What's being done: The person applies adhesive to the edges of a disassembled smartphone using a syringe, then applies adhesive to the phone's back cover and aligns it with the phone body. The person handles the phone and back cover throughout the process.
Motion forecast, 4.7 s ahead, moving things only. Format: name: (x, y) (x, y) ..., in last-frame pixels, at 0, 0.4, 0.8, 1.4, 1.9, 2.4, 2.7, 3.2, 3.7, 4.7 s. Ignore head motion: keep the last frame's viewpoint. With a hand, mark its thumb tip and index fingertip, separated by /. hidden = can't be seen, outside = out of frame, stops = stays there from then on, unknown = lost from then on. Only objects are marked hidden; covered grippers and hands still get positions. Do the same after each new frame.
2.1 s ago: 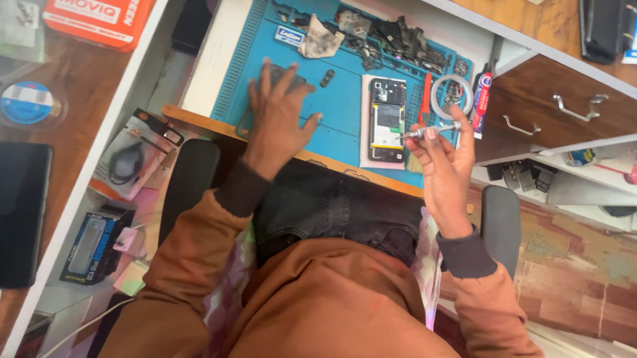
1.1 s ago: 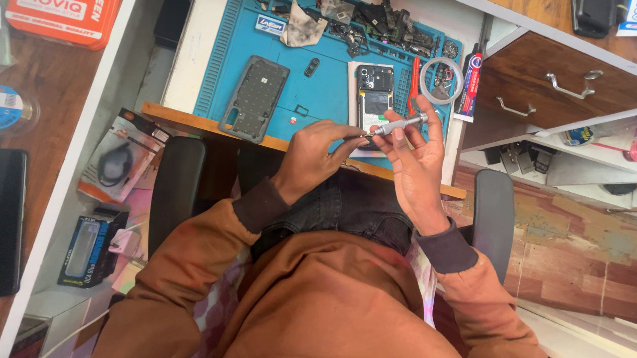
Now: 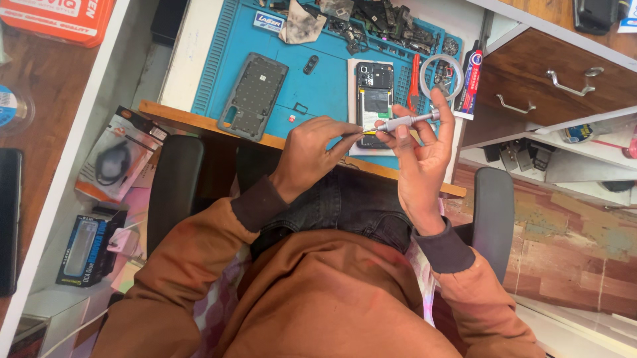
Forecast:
silver precision screwdriver: (404, 121) (405, 120) (422, 122) (417, 133) (414, 135) (402, 135) (401, 135) (399, 132) (394, 133) (406, 138)
left hand: (357, 139)/(358, 129) (357, 140)/(359, 128) (351, 135)/(353, 125) (354, 140)/(355, 134) (354, 140)/(353, 135) (354, 141)/(353, 137) (355, 143)/(355, 138) (357, 147)/(355, 140) (359, 150)/(357, 141) (365, 153)/(366, 143)
right hand: (402, 127)/(437, 91) (400, 126)/(437, 91) (415, 128)/(457, 93) (412, 139)/(445, 105) (409, 138)/(441, 106) (407, 141)/(414, 107) (399, 145)/(412, 108) (399, 138)/(405, 102) (391, 140)/(401, 107) (392, 146)/(438, 107)

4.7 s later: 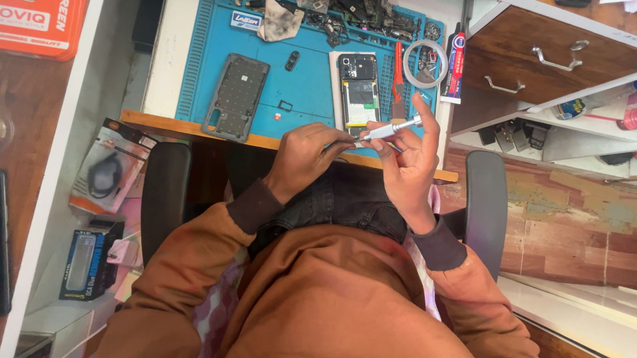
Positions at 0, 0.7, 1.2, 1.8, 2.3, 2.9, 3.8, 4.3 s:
silver precision screwdriver: (388, 129) (417, 117) (413, 117) (415, 118) (414, 116) (395, 116) stops
left hand: (349, 147)/(349, 138) (341, 141)/(341, 134) (342, 143)/(341, 138) (341, 145)/(339, 141) (342, 145)/(340, 142) (339, 143)/(341, 130) (327, 138)/(341, 119) (340, 140)/(336, 135)
right hand: (375, 139)/(417, 96) (406, 120)/(450, 93) (402, 121)/(446, 91) (403, 123)/(446, 93) (401, 123)/(446, 90) (400, 123)/(409, 85) (405, 126)/(407, 86) (394, 123)/(412, 84)

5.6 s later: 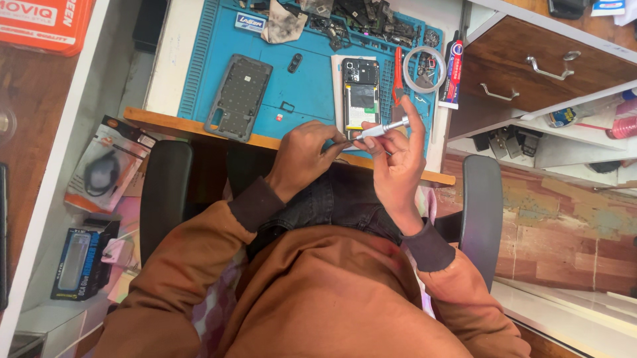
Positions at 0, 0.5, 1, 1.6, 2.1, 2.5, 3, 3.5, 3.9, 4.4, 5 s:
silver precision screwdriver: (378, 129) (380, 129) (378, 125) (374, 126) (366, 132) (361, 133) (356, 134) (357, 132) (354, 133) (366, 131) (380, 129)
left hand: (344, 145)/(341, 139) (338, 144)/(337, 136) (328, 132)/(332, 129) (329, 140)/(338, 138) (325, 141)/(349, 122) (322, 141)/(341, 131) (327, 141)/(348, 124) (325, 141)/(348, 123) (326, 140)/(347, 122) (337, 141)/(339, 135) (343, 144)/(342, 136)
right hand: (369, 136)/(407, 99) (371, 136)/(410, 99) (368, 134)/(401, 96) (366, 134)/(394, 97) (358, 136)/(367, 109) (361, 142)/(345, 118) (354, 141)/(357, 116) (368, 137)/(358, 108) (365, 142)/(351, 112) (353, 144)/(345, 117) (369, 138)/(412, 100)

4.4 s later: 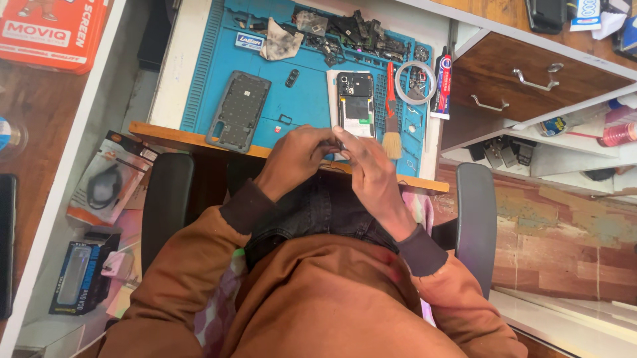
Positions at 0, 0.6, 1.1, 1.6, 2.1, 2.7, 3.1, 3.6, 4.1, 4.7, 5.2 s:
silver precision screwdriver: (358, 137) (372, 135) (370, 135) (415, 130) (405, 133) (403, 132) (402, 132) (400, 132) (392, 135) stops
right hand: (347, 151)/(338, 125) (362, 144)/(402, 107) (360, 145)/(398, 108) (406, 132)/(444, 104) (396, 138)/(427, 106) (392, 135)/(426, 104) (390, 135)/(426, 104) (389, 135)/(422, 104) (398, 146)/(398, 111) (388, 145)/(391, 115) (393, 144)/(395, 115)

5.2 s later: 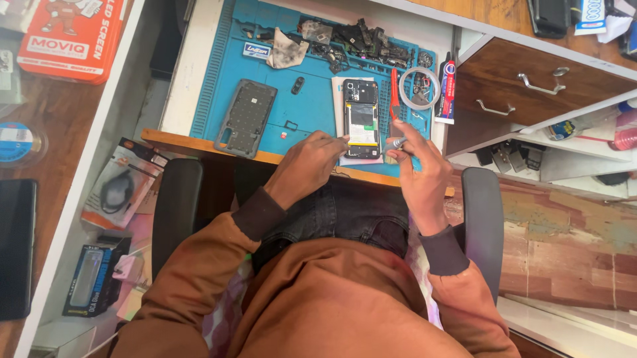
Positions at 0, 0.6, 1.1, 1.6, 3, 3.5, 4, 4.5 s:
silver precision screwdriver: (397, 143) (349, 121) (235, 96) (229, 98) stops
dark phone back cover: (246, 118) (245, 109) (189, 52) (225, 69) (278, 85) (278, 103) (264, 72) (265, 94)
red and blue adhesive tube: (447, 92) (447, 92) (447, 92) (433, 83) (332, 112) (358, 104) (404, 82) (363, 115)
small black tube cap: (449, 56) (449, 56) (449, 56) hidden (285, 114) hidden hidden hidden
left hand: (339, 154)/(344, 148) (267, 122)/(224, 74) (197, 70)/(136, 39) (223, 85)/(211, 70) (282, 112)/(277, 106) (258, 96)/(266, 116) (264, 109)/(265, 86) (234, 93)/(211, 55)
right hand: (398, 149)/(399, 121) (343, 128)/(379, 87) (239, 106)/(240, 78) (432, 73)/(449, 55) (361, 115)/(355, 106) (390, 105)/(388, 94) (425, 95)/(420, 87) (397, 104)/(379, 100)

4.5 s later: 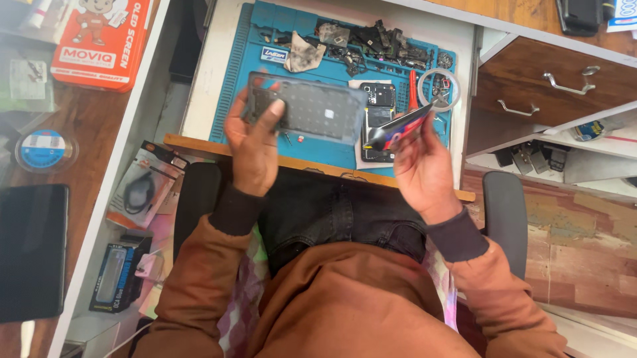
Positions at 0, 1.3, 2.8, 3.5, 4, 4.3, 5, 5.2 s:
dark phone back cover: (307, 108) (318, 173) stops
red and blue adhesive tube: (400, 126) (351, 165) (342, 175) (350, 170) (355, 168) stops
left hand: (277, 108)/(255, 70) (277, 123)/(335, 115) (280, 126)/(338, 115) (281, 127)/(336, 114) (279, 128)/(334, 113) (278, 129)/(334, 111) stops
right hand: (433, 114)/(415, 111) (375, 169)/(353, 141) (360, 177)/(342, 148) (374, 174)/(354, 147) (376, 172)/(356, 145) (372, 173)/(353, 145) (377, 169)/(359, 143) (380, 169)/(360, 143)

